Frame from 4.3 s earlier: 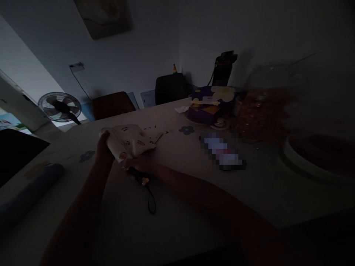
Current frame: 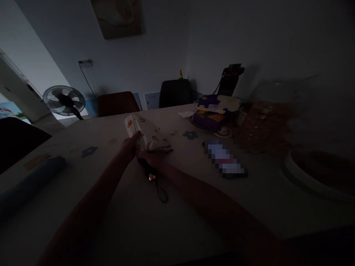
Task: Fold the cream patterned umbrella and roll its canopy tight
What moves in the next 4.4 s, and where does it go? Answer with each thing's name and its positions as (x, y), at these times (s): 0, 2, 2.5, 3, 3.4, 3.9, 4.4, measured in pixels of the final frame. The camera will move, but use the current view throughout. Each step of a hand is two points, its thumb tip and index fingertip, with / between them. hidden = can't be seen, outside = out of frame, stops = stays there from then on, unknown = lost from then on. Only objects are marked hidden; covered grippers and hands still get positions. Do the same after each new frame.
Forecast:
left hand: (140, 134)/(141, 136) (163, 148)/(165, 141) (176, 145)/(172, 141) (140, 124)/(140, 122) (116, 144)/(116, 138) (119, 157)/(120, 156) (138, 136)/(136, 137)

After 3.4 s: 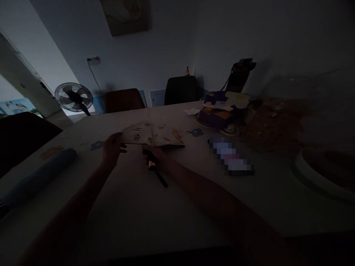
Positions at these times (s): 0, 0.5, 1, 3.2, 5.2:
cream patterned folding umbrella: (151, 140) (148, 139) (145, 139) (145, 143) (141, 143)
left hand: (123, 138)/(122, 133) (125, 151)/(126, 150) (143, 132)/(142, 133) (160, 128)/(157, 129) (133, 135)/(131, 130)

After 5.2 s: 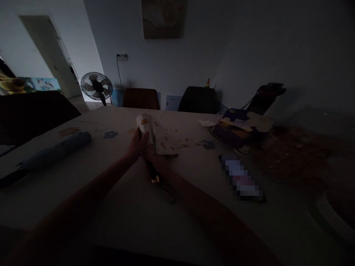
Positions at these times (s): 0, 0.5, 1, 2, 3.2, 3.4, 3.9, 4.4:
left hand: (148, 133)/(146, 128) (148, 126)/(150, 128) (142, 123)/(149, 124) (142, 124)/(148, 127) (177, 151)/(178, 147) (175, 135)/(174, 135) (160, 125)/(162, 128) (143, 127)/(140, 123)

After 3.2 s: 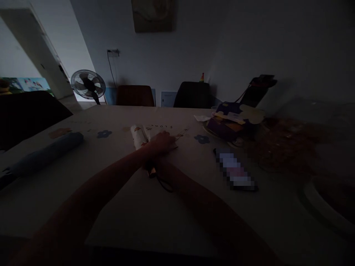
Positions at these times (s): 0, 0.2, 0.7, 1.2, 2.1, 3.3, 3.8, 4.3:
left hand: (172, 147)/(173, 143) (169, 131)/(168, 130) (153, 122)/(155, 125) (135, 124)/(132, 120) (122, 153)/(119, 154) (145, 132)/(144, 135) (133, 127)/(137, 125) (130, 129)/(140, 129)
right hand: (145, 164)/(145, 159) (143, 167)/(143, 166) (135, 154)/(137, 161) (138, 150)/(140, 154) (144, 146)/(145, 154) (138, 150)/(139, 153) (138, 146)/(140, 147) (136, 147)/(128, 159)

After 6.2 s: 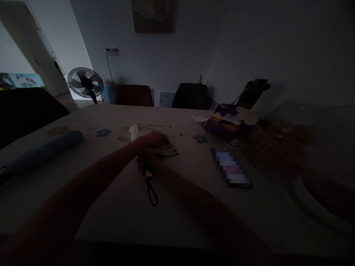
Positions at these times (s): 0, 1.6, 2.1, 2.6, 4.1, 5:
cream patterned folding umbrella: (146, 143) (144, 143) (140, 143) (137, 142) (143, 143) (145, 144)
left hand: (164, 143)/(169, 143) (103, 150)/(103, 147) (130, 137)/(130, 137) (126, 124)/(139, 129) (172, 147)/(173, 146) (118, 134)/(121, 131)
right hand: (137, 153)/(139, 157) (140, 146)/(140, 155) (133, 156)/(137, 162) (129, 164)/(134, 172) (140, 151)/(139, 158) (137, 150)/(139, 154)

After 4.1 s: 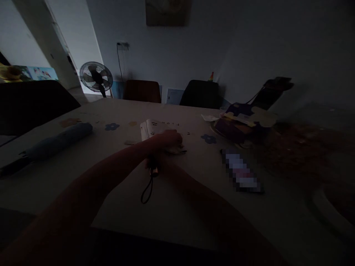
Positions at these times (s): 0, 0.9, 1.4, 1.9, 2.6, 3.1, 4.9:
cream patterned folding umbrella: (151, 139) (153, 140) (151, 139) (150, 139) (146, 137) (142, 137) (150, 139)
left hand: (179, 145)/(180, 145) (126, 129)/(130, 126) (114, 145)/(117, 143) (141, 133)/(141, 132) (136, 116)/(148, 121) (123, 112)/(138, 118) (124, 123)/(132, 121)
right hand: (147, 147)/(146, 154) (145, 146)/(146, 150) (150, 140)/(150, 146) unknown

